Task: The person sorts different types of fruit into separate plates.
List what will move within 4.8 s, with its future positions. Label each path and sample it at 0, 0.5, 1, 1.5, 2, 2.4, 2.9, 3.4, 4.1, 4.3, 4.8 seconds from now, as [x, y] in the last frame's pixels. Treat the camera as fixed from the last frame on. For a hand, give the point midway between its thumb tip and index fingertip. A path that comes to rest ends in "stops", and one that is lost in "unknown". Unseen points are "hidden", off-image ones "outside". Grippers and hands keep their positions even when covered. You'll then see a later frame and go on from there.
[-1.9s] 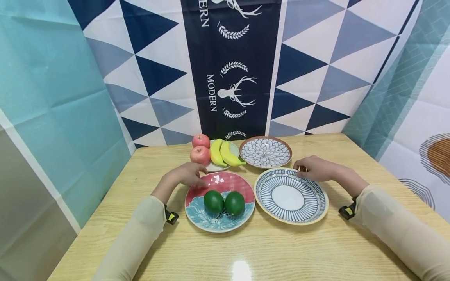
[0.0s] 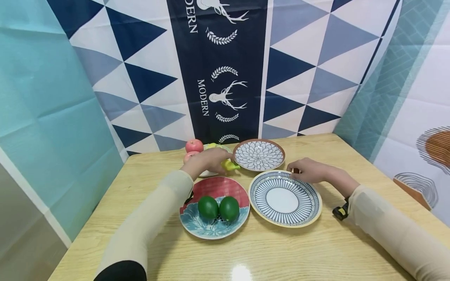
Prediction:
yellow banana: [226, 163] [222, 160] [222, 160] [222, 160] [223, 157] [238, 158] [257, 173] [268, 193] [270, 202] stops
left hand: [239, 168] [241, 171] [241, 170] [243, 170] [240, 167] [253, 171] [275, 188] [281, 209] [283, 216] stops

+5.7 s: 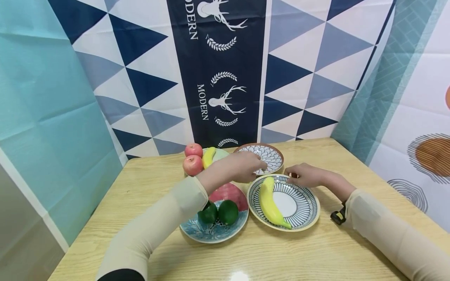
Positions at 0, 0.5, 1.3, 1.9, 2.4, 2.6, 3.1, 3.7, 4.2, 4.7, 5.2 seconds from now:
yellow banana: [207, 158] [207, 158] [207, 158] [213, 163] [214, 162] [214, 162] [214, 161] [216, 160] [220, 160] stops
left hand: [268, 174] [245, 163] [231, 156] [224, 156] [222, 157] [222, 159] [222, 159] [227, 162] [231, 162] stops

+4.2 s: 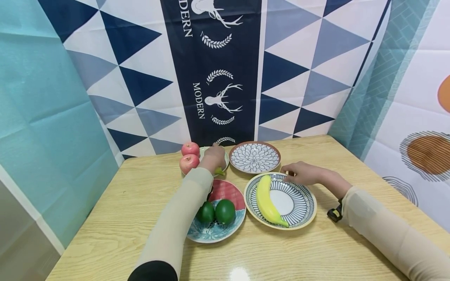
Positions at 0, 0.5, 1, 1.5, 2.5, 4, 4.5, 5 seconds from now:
yellow banana: [216, 165] [215, 166] [216, 165] [219, 163] [246, 165] [279, 202] [287, 202] [288, 202]
left hand: [228, 161] [228, 159] [228, 159] [232, 155] [266, 156] [299, 187] [300, 186] [294, 185]

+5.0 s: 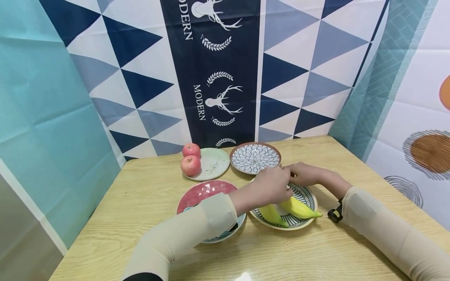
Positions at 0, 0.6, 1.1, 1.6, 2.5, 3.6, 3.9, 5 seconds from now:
left hand: [294, 185] [280, 173] [265, 162] [241, 158] [212, 157] [208, 163] stops
right hand: [290, 180] [291, 180] [291, 179] [290, 180] [291, 180] [291, 180] [290, 180] [290, 155]

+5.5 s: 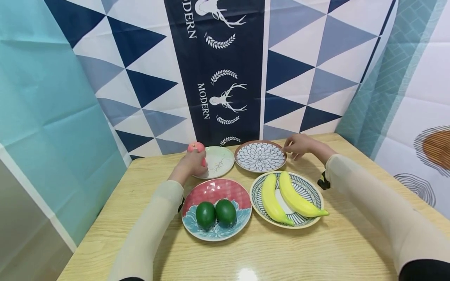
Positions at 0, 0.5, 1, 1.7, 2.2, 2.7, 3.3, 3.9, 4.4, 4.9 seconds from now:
red apple: [199, 163] [199, 162] [199, 162] [199, 163] [208, 159] [224, 153] [241, 149] [257, 149] [267, 155] [270, 157]
left hand: [213, 162] [213, 162] [214, 162] [213, 163] [223, 158] [238, 155] [256, 150] [272, 152] [283, 157] [286, 159]

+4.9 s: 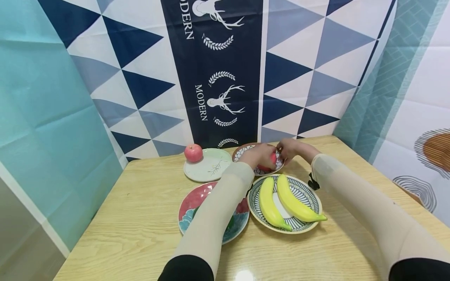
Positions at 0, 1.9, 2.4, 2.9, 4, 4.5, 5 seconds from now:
left hand: [284, 162] [235, 154] [222, 151] [211, 148] [208, 152] [211, 152] [213, 151]

